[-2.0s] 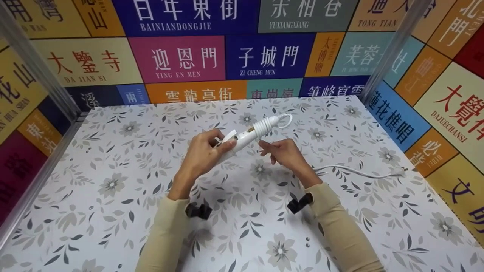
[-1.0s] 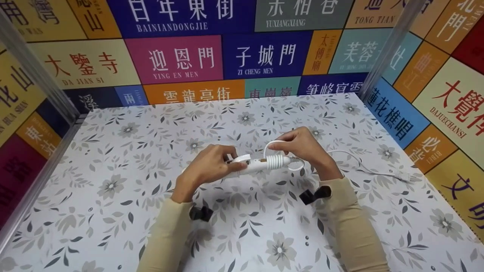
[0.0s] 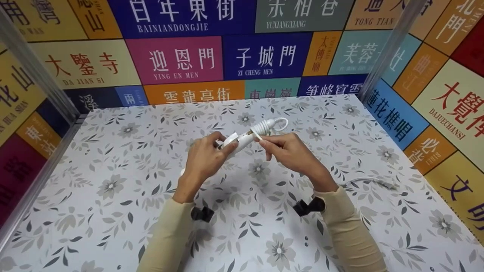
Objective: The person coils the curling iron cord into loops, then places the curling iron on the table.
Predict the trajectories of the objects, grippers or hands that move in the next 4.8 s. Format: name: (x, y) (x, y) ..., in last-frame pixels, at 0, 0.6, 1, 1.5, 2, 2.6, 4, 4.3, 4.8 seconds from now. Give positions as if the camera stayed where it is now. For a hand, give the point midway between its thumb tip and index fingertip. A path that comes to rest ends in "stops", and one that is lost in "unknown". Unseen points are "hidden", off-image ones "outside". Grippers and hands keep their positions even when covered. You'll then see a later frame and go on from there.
white curling iron with cord: (237, 144) (234, 140) (232, 137) (234, 140) (238, 142) (248, 158) (240, 145) (236, 140) (233, 136)
left hand: (237, 140) (233, 137) (231, 136) (233, 138) (236, 140) (243, 157) (238, 142) (235, 136) (232, 134)
right hand: (263, 138) (263, 143) (264, 145) (265, 144) (268, 141) (273, 141) (264, 138) stops

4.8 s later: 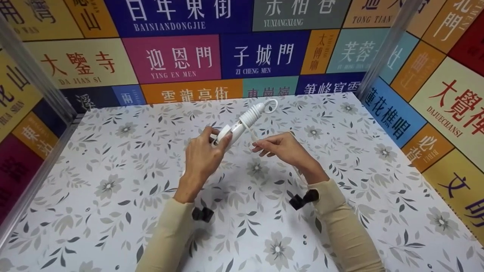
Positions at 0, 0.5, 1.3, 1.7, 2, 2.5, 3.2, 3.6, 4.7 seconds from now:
white curling iron with cord: (231, 135) (232, 135) (248, 159) (249, 168) (246, 162) (240, 144) (234, 137) (235, 138) (247, 172)
left hand: (230, 133) (231, 133) (244, 155) (247, 163) (246, 158) (239, 140) (233, 134) (235, 135) (244, 167)
right hand: (260, 140) (267, 145) (273, 140) (270, 141) (267, 140) (266, 143) (262, 142) (265, 144) (267, 152)

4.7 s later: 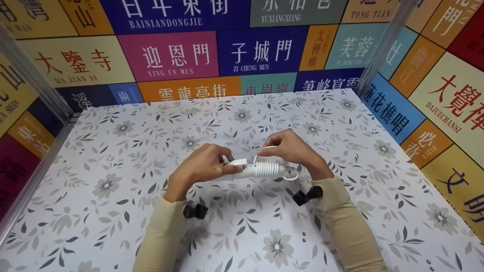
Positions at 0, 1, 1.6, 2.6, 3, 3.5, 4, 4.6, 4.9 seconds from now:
white curling iron with cord: (245, 170) (240, 143) (235, 137) (228, 133) (238, 143) (246, 167) (244, 175) (241, 157) (237, 148)
left hand: (242, 165) (237, 138) (233, 133) (228, 128) (238, 137) (243, 162) (243, 169) (238, 153) (234, 143)
right hand: (265, 150) (260, 131) (256, 129) (260, 147) (265, 144) (269, 150) (269, 152) (260, 148) (256, 143)

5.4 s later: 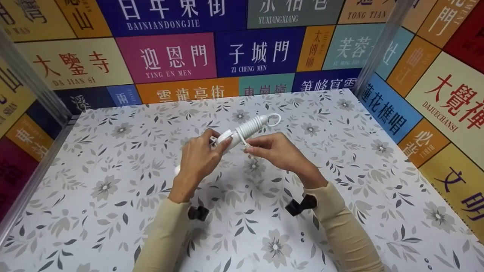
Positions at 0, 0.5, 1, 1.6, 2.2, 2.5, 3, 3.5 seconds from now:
white curling iron with cord: (231, 141) (232, 141) (236, 147) (239, 157) (239, 158) (235, 153) (236, 153) hidden
left hand: (229, 136) (230, 135) (235, 141) (242, 152) (242, 152) (238, 148) (239, 148) unknown
right hand: (251, 144) (251, 146) (252, 149) (259, 157) (258, 158) (255, 157) (248, 159) unknown

